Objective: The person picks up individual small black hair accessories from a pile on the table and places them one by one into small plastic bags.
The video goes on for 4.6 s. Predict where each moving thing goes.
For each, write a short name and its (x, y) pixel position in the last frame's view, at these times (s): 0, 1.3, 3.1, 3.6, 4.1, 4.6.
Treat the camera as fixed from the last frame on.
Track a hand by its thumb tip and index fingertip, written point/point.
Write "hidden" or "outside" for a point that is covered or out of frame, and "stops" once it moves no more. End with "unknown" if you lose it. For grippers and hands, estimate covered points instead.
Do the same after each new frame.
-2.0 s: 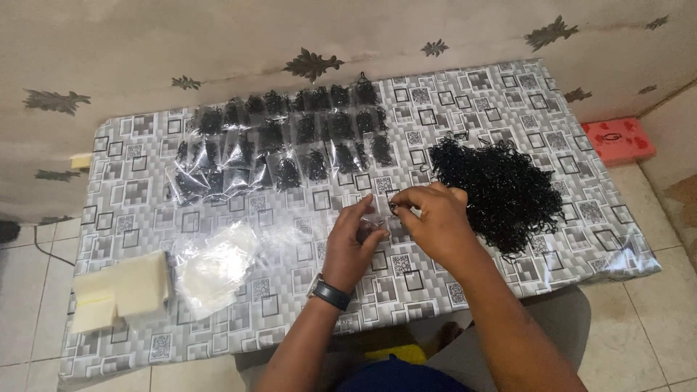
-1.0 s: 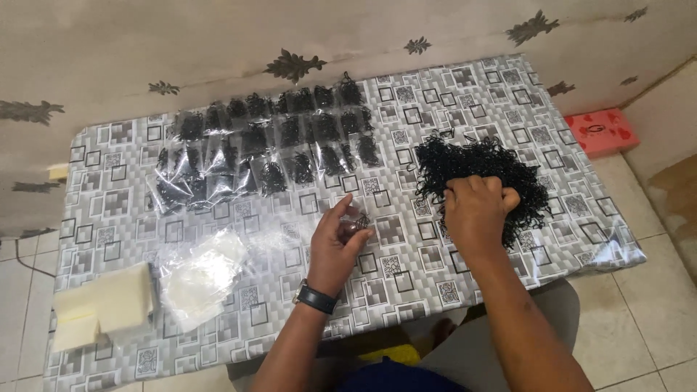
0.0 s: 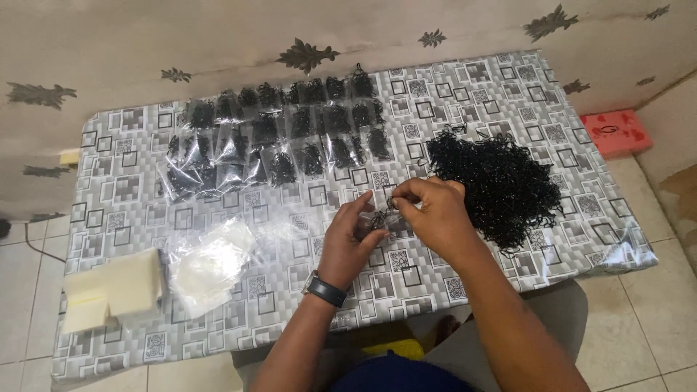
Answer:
small clear bag of black hair ties: (377, 219) (378, 219) (354, 211) (353, 211) (368, 219) (380, 224)
pinch of black hair ties: hidden hidden hidden hidden (438, 192) (382, 212)
left hand: (389, 234)/(370, 192) (390, 235)/(368, 192) (370, 222)/(345, 183) (362, 215)/(359, 210) (375, 230)/(367, 210) (383, 239)/(380, 212)
right hand: (400, 203)/(396, 200) (422, 205)/(421, 200) (393, 336)/(406, 343) (409, 215)/(408, 204) (445, 199)/(440, 195) (391, 211)/(385, 212)

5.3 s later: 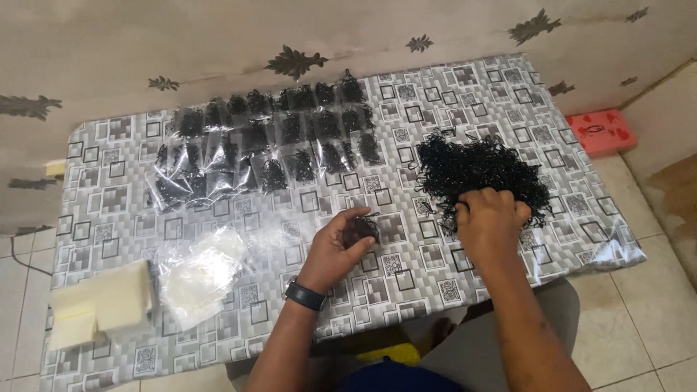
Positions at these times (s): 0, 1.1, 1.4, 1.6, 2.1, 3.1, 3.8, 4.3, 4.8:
small clear bag of black hair ties: (363, 228) (367, 234) (366, 233) (365, 233) (364, 232) (368, 233) (365, 228) (295, 176) (251, 105)
pinch of black hair ties: (460, 204) (379, 212) (375, 219) (376, 216) hidden hidden hidden hidden hidden
left hand: (372, 244)/(367, 210) (374, 250)/(373, 199) (375, 252)/(372, 201) (374, 251)/(371, 199) (373, 244)/(369, 200) (373, 245)/(372, 222) (372, 239)/(367, 214) (307, 185)/(302, 170) (262, 114)/(227, 75)
right hand: (463, 209)/(465, 200) (386, 213)/(382, 213) (384, 219)/(378, 221) (390, 214)/(377, 215) (388, 220)/(376, 203) (372, 219)/(371, 215) (404, 214)/(388, 201) (393, 239)/(397, 215) (392, 239)/(397, 215)

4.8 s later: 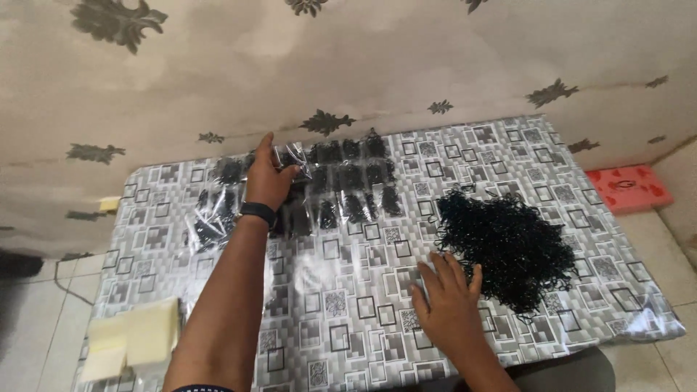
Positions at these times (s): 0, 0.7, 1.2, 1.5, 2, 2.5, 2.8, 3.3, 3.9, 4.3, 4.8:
empty small clear plastic bag: hidden hidden hidden hidden (214, 335) (198, 341) (331, 305) (397, 292) stops
left hand: (297, 167)/(269, 133) (302, 188)/(295, 170) (265, 345)/(249, 326) (247, 352)/(237, 331) (228, 359)/(221, 346) (183, 351)/(176, 338) (322, 313)/(317, 283) (394, 289)/(387, 261) (391, 288)/(391, 280) (392, 290)/(390, 274) (390, 294)/(384, 264)
right hand: (414, 290)/(420, 266) (416, 283)/(429, 256) (407, 247)/(421, 222) (444, 261)/(452, 244) (462, 271)/(464, 257) (460, 273)/(462, 260) (389, 316)/(387, 290) (408, 293)/(404, 296) (409, 287)/(414, 279) (415, 284)/(416, 286) (412, 288)/(410, 285)

